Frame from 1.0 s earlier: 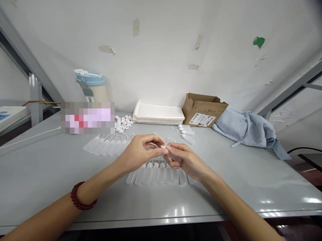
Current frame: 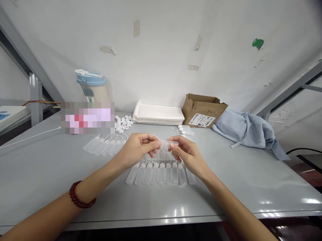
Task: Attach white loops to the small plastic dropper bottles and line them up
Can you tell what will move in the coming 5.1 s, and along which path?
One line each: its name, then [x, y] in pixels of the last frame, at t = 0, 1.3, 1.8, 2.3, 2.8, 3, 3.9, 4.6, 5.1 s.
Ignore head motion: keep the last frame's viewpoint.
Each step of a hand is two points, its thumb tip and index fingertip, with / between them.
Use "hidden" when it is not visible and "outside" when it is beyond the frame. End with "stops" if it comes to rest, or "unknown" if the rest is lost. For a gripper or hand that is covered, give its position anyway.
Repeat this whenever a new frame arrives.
translucent dropper bottle: [171, 145] [172, 143] [171, 144] [171, 145] [171, 145] [170, 145] [169, 148] [172, 150] [190, 140]
small white nozzle cap: [161, 144] [161, 143] [162, 146] [162, 146] [162, 146] [163, 147] [161, 148] [163, 147] [184, 137]
left hand: [164, 143]/[162, 147] [163, 139]/[161, 154] [160, 144]/[165, 145] [164, 146]/[164, 149] [165, 143]/[161, 156] [165, 148]/[161, 157] [163, 150]/[161, 155] [161, 148]/[163, 146] [118, 127]/[123, 128]
right hand: [170, 143]/[167, 143] [174, 142]/[168, 140] [175, 139]/[170, 141] [173, 140]/[168, 143] [173, 140]/[169, 143] [173, 140]/[170, 145] [170, 144]/[169, 148] [165, 151]/[163, 146] [188, 139]/[189, 141]

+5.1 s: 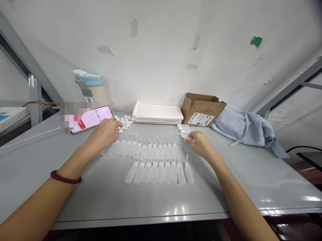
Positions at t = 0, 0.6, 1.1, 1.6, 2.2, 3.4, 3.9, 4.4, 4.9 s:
translucent dropper bottle: [189, 174] [189, 174] [191, 168] [165, 134] [150, 145] [155, 146] [158, 145] [156, 148] [154, 150]
left hand: [117, 127]/[122, 128] [163, 140]/[164, 144] [189, 152]/[188, 157] [162, 131]/[163, 133] [150, 140]/[155, 140] [156, 142]/[153, 138] [126, 128]/[126, 129] unknown
right hand: [187, 138]/[188, 140] [189, 146]/[194, 150] [192, 170]/[197, 177] [166, 141]/[171, 140] [153, 152]/[156, 147] [154, 148]/[155, 144] [160, 142]/[160, 137] [158, 143]/[158, 141] [156, 146]/[155, 144]

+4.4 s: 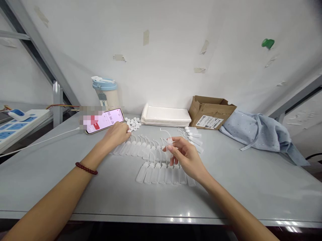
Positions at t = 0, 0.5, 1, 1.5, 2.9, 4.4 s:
translucent dropper bottle: [169, 149] [168, 152] [167, 155] [169, 160] [172, 158] [170, 145]
small white nozzle cap: hidden [165, 138] [164, 143] [166, 148] [166, 150] [160, 145]
right hand: [168, 145]/[168, 143] [166, 147]/[165, 145] [167, 149]/[161, 151] [168, 152]/[162, 157] [168, 149]/[160, 154] [169, 146]/[166, 146]

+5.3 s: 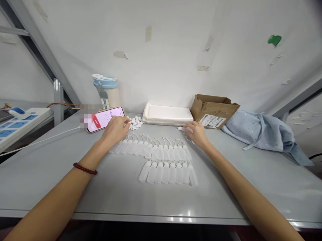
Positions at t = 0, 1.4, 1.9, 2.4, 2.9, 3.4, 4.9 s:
translucent dropper bottle: [188, 153] [189, 152] [186, 144] [175, 144] [175, 144] [178, 149] [176, 150]
small white nozzle cap: hidden [139, 123] [152, 130] [169, 137] [168, 138] [171, 144] [170, 147]
left hand: [130, 123]/[131, 122] [136, 127]/[140, 127] [154, 131]/[153, 125] [170, 139]/[169, 134] [170, 141]/[169, 136] [174, 146]/[173, 142] [173, 147]/[170, 155]
right hand: [185, 129]/[183, 128] [187, 149]/[195, 155] [185, 141]/[187, 144] [176, 146]/[176, 145] [176, 143]/[173, 139] [175, 141]/[176, 150] [174, 145]/[175, 153]

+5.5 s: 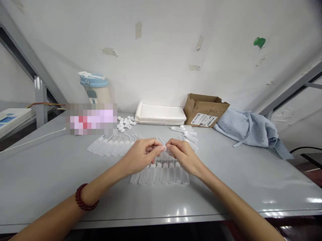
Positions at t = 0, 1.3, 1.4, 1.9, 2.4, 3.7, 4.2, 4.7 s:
translucent dropper bottle: [170, 149] [169, 142] [169, 144] [168, 144] [169, 145] [189, 128] stops
small white nozzle cap: [164, 148] [160, 142] [160, 144] [159, 144] [160, 145] [185, 127] stops
left hand: [165, 148]/[165, 153] [163, 144]/[162, 146] [163, 145]/[163, 148] [162, 142]/[162, 146] [163, 145]/[158, 156] [131, 126]/[133, 126] [135, 129]/[135, 130] [135, 130]/[136, 130]
right hand: [168, 145]/[169, 154] [167, 144]/[165, 143] [167, 144]/[165, 144] [166, 144]/[163, 141] [166, 144]/[163, 144] [189, 132]/[190, 137] [184, 166]/[200, 174] [190, 170]/[200, 177]

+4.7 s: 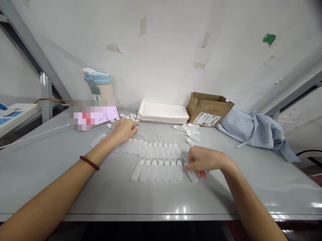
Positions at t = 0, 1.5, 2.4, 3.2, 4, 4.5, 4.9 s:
translucent dropper bottle: [192, 174] [169, 150] [169, 145] [173, 145] [173, 149] [175, 153] [175, 151]
small white nozzle cap: [136, 127] [167, 140] [167, 139] [165, 141] [166, 144] [167, 149] [168, 147]
left hand: [137, 128]/[139, 128] [167, 143]/[171, 140] [167, 139]/[165, 136] [166, 142]/[164, 134] [167, 143]/[167, 145] [166, 149]/[170, 149] [169, 147]/[163, 158]
right hand: [191, 169]/[202, 176] [170, 152]/[174, 157] [168, 146]/[170, 148] [167, 147]/[166, 142] [167, 145]/[166, 151] [168, 144]/[174, 154] [171, 143]/[176, 155]

